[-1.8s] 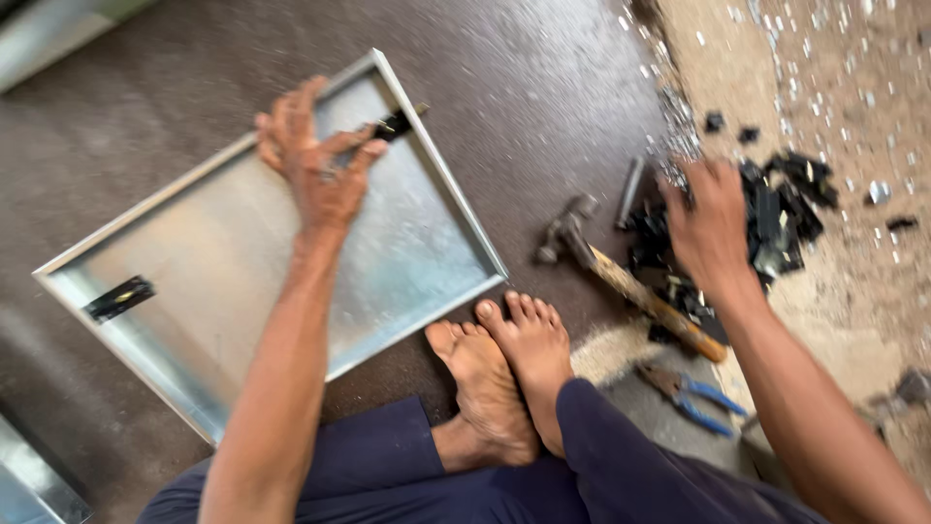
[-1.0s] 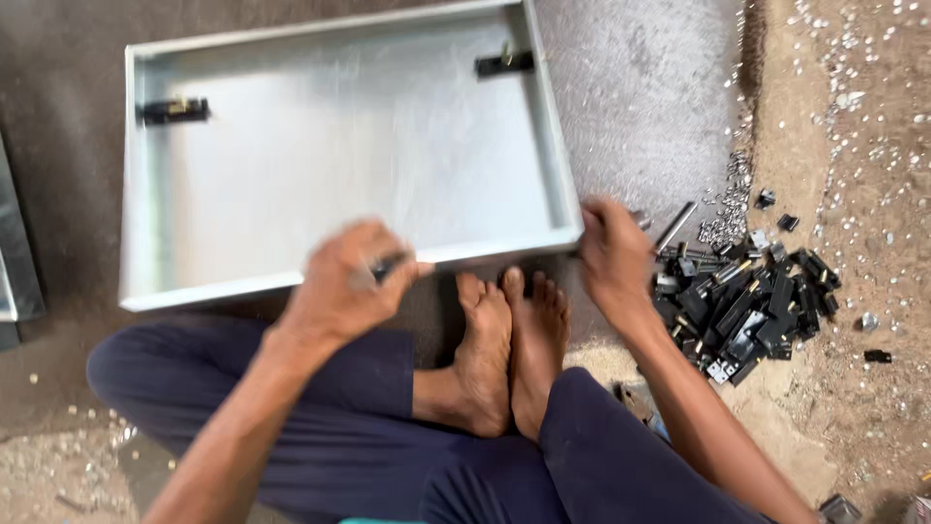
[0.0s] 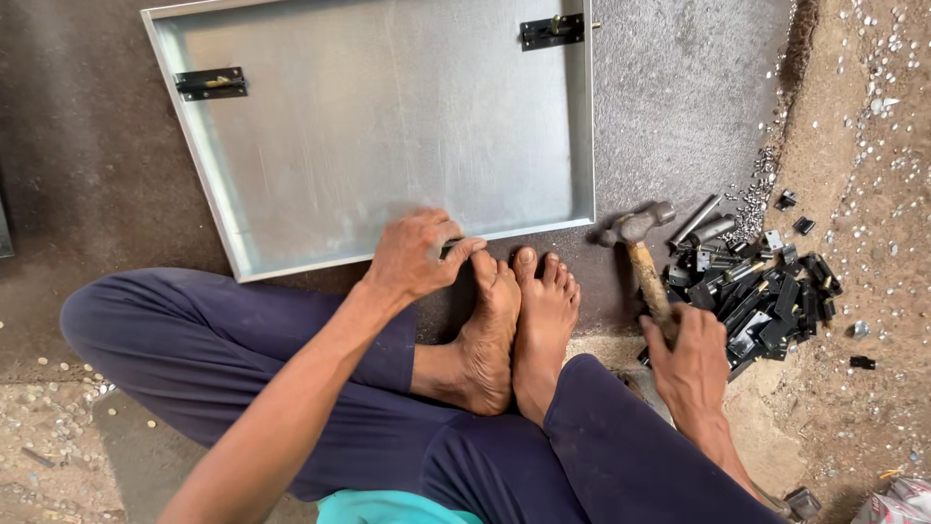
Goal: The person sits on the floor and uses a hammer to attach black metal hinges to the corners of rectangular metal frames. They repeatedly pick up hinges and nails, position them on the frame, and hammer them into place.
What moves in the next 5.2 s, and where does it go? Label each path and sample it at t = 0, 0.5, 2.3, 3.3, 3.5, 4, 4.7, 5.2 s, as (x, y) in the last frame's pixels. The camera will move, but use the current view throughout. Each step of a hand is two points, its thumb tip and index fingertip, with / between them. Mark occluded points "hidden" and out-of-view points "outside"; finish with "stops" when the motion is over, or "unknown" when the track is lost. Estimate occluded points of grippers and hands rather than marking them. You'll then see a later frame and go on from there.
shallow rectangular metal tray: (386, 124) (381, 115) (383, 109) (404, 124) (389, 124) (364, 97) outside outside
wooden-handled hammer: (649, 277) (601, 153) (589, 137) (622, 189) (708, 126) (679, 139) stops
left hand: (480, 247)/(457, 241) (547, 26)/outside (544, 33)/outside (549, 43)/outside (578, 62)/outside (487, 243)/(488, 283) outside outside
right hand: (644, 321)/(678, 313) (613, 228)/(611, 245) (609, 207)/(597, 235) (628, 249)/(614, 275) (708, 186)/(707, 218) (530, 230)/(543, 207) (175, 209)/(158, 192) outside

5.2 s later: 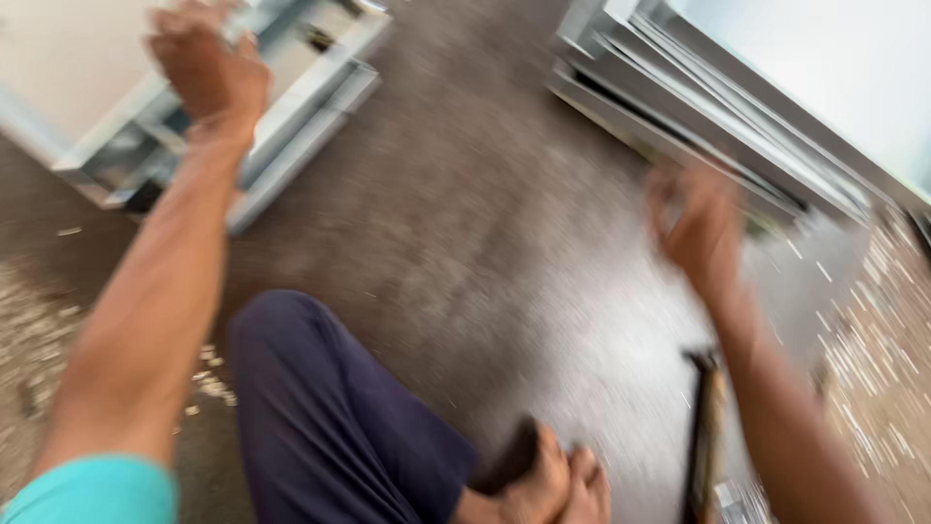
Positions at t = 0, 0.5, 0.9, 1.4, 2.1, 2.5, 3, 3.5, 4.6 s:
shallow rectangular metal tray: (102, 65) (339, 16) hidden hidden hidden hidden hidden hidden hidden
shallow rectangular metal tray: (829, 73) (806, 174) (640, 308) (584, 313) (603, 277) stops
black latch with brass bolt: hidden hidden hidden hidden (715, 493) (715, 493) (664, 417) (655, 412) (645, 356)
small dark metal punch: hidden hidden hidden (539, 399) hidden hidden hidden hidden (583, 339)
left hand: (258, 17)/(234, 2) (697, 218)/(685, 204) (539, 366)/(516, 377) (558, 430)/(535, 409) (686, 451)/(690, 459) (672, 433)/(692, 394) (629, 405)/(658, 400) (605, 407)/(610, 402) (602, 356)/(605, 345)
right hand: (657, 174)/(661, 177) (754, 231)/(751, 189) (586, 407)/(593, 374) outside outside (752, 519)/(751, 521) (705, 496)/(702, 498) (658, 495)/(653, 491) (643, 372)/(647, 370)

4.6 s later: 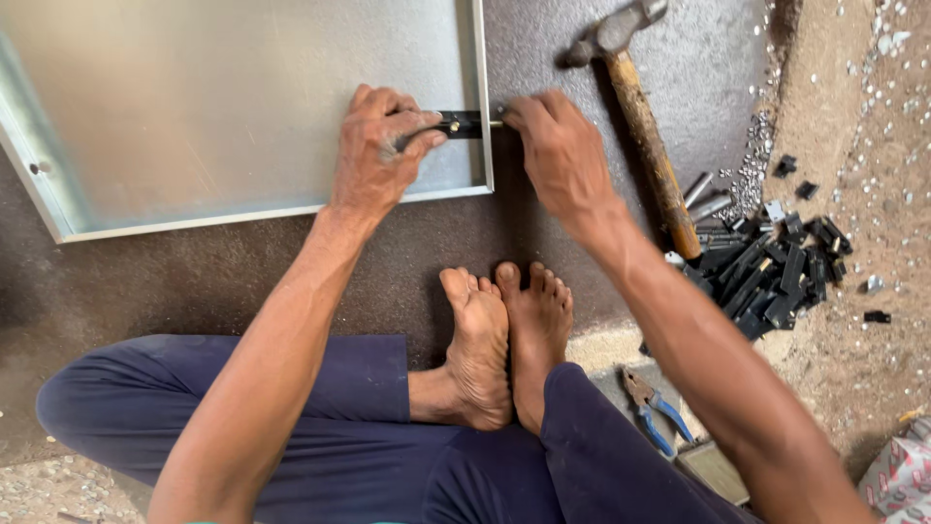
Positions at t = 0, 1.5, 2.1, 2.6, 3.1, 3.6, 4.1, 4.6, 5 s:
wooden-handled hammer: (646, 134) (558, 182) (636, 211) (709, 310) (622, 247) (757, 173) (609, 189) (734, 293) (715, 277)
black latch with brass bolt: (458, 125) (470, 133) (476, 151) (465, 175) (465, 175) (487, 155) (512, 148) (468, 147) (468, 147)
thin steel rod punch: (695, 191) (695, 191) (695, 191) (627, 156) (493, 87) (499, 127) (520, 152) (645, 299) (645, 299)
short thick steel cylinder punch: (708, 207) (708, 207) (708, 207) (708, 207) (708, 207) (708, 207) (708, 207) (648, 159) (585, 109)
small dark metal punch: (407, 140) (443, 131) (449, 146) hidden hidden hidden hidden hidden hidden
left hand: (447, 140)/(441, 121) (469, 134)/(460, 128) (474, 147)/(479, 120) (673, 189)/(676, 152) (511, 88)/(511, 54) (499, 109)/(516, 92) (512, 117)/(526, 93) (678, 233)/(679, 211) (565, 125)/(580, 105)
right hand: (506, 119)/(512, 109) (568, 251)/(577, 268) (623, 287)/(618, 283) (682, 363)/(658, 380) (629, 316)/(619, 338) (725, 305)/(681, 319) (625, 273)/(625, 293) (708, 358)/(679, 380) (699, 350)/(672, 373)

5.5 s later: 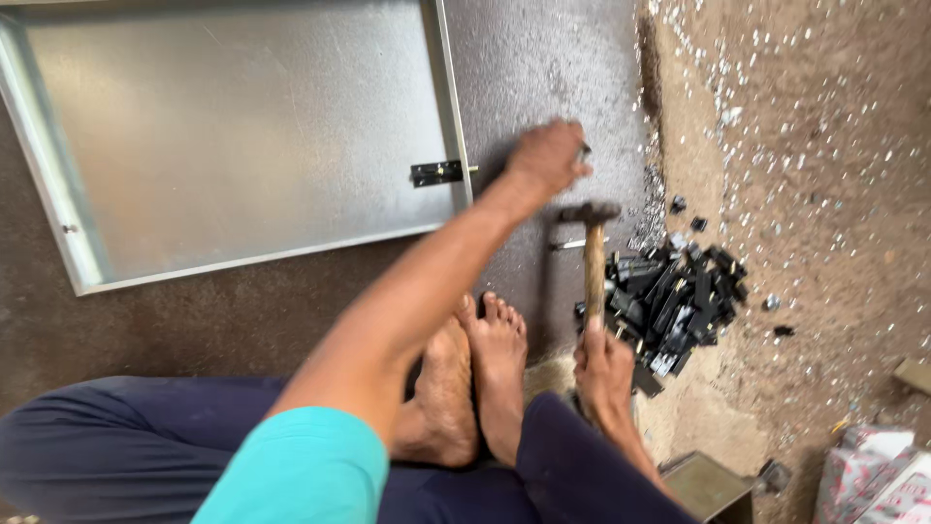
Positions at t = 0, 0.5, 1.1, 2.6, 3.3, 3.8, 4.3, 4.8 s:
shallow rectangular metal tray: (240, 134) (240, 134) (240, 134) (307, 131) (264, 159) (273, 164) (268, 162) (255, 157)
wooden-handled hammer: (594, 269) (578, 266) (762, 272) (640, 296) (640, 296) (614, 270) (564, 201) (526, 208)
black latch with brass bolt: (436, 173) (436, 173) (461, 169) (472, 171) (474, 121) (443, 123) stops
short thick steel cylinder punch: (580, 148) (459, 133) (475, 149) (568, 249) stops
small dark metal punch: hidden hidden hidden (428, 185) (387, 203) (394, 212) (401, 215) hidden
left hand: (584, 169)/(571, 141) (456, 143)/(466, 119) (457, 157)/(470, 140) (461, 186)/(460, 164) (429, 213)/(403, 205) (416, 212)/(398, 203) (420, 210)/(411, 204) (422, 207)/(413, 200)
right hand: (596, 324)/(582, 354) (592, 315)/(590, 352) (620, 292)/(606, 292) (675, 228)/(680, 230) (481, 210)/(481, 190) (618, 295)/(652, 274) (574, 280)/(574, 278) (527, 263)/(533, 292)

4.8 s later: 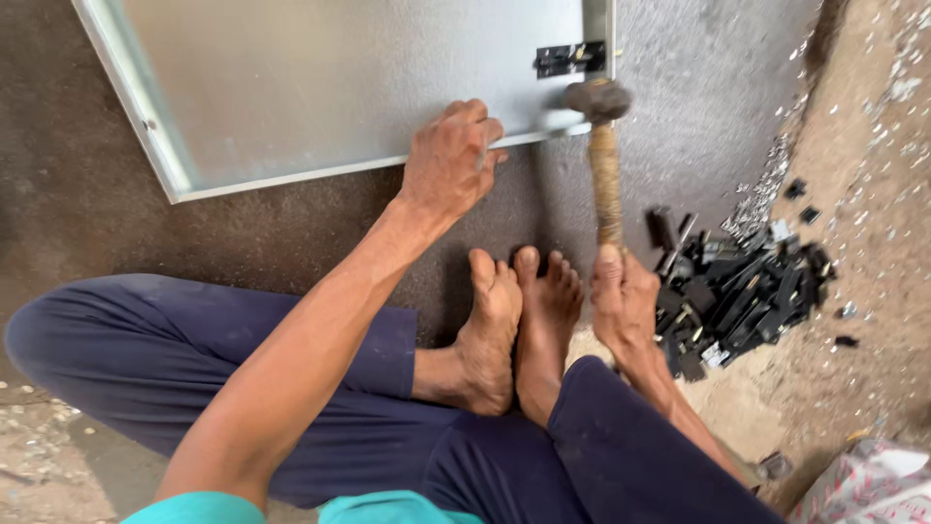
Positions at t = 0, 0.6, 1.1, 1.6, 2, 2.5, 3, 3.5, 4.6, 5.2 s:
shallow rectangular metal tray: (356, 55) (358, 61) (356, 46) (339, 36) (351, 34) (356, 19) (331, 2) outside (293, 64) (285, 97)
wooden-handled hammer: (605, 178) (596, 165) (591, 166) (609, 164) (593, 166) (650, 169) (605, 190) (703, 155) (683, 170) (683, 170)
black latch with brass bolt: (570, 60) (570, 60) (570, 60) (570, 64) (579, 66) (581, 79) (568, 70) outside stops
left hand: (504, 153)/(496, 142) (505, 156)/(499, 143) (556, 33)/(533, 23) (545, 39)/(521, 23) (542, 48)/(523, 28) (546, 49)/(527, 22) (525, 64)/(525, 44) (530, 137)/(497, 93) (471, 216)/(445, 189) (628, 242)/(615, 210)
right hand: (607, 245)/(597, 274) (608, 238)/(601, 267) (614, 243)/(605, 267) (622, 245)/(609, 281) (608, 241)/(598, 276) (656, 255)/(630, 277) (627, 268)/(615, 293) (704, 223)/(726, 212) (759, 238)/(780, 221) (857, 255)/(871, 249)

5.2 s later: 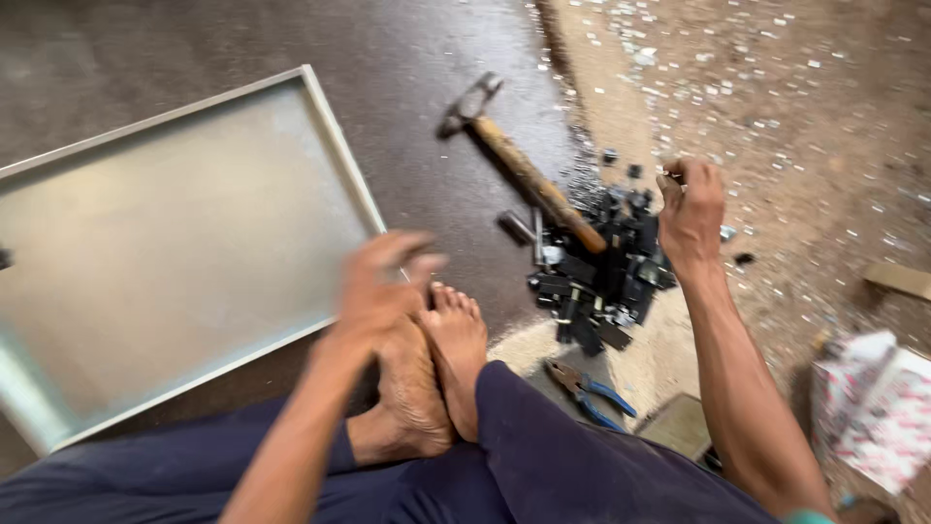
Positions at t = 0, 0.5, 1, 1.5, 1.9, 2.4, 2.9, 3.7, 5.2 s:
wooden-handled hammer: (524, 172) (524, 172) (524, 172) (524, 172) (524, 172) (510, 153) (412, 168) (620, 122) (436, 125)
black latch with brass bolt: (672, 178) (281, 194) (288, 154) (303, 140) (313, 126) (317, 130) (330, 131) (305, 132) (333, 125)
small dark metal punch: hidden hidden (234, 169) (235, 162) (247, 154) (256, 156) (275, 152) hidden hidden
left hand: (442, 261)/(430, 239) (291, 207)/(259, 158) (271, 158)/(264, 135) (273, 145)/(254, 127) (281, 135)/(264, 121) (298, 134)/(278, 134) (298, 139)/(284, 140) (527, 220)/(521, 221) (307, 116)/(303, 97)
right hand: (667, 177)/(672, 167) (557, 179)/(548, 173) (413, 126)/(406, 121) (300, 139)/(320, 138) (312, 131)/(329, 123) (519, 197)/(541, 191) (403, 218)/(428, 241) (583, 207)/(568, 235) (429, 209)/(462, 233)

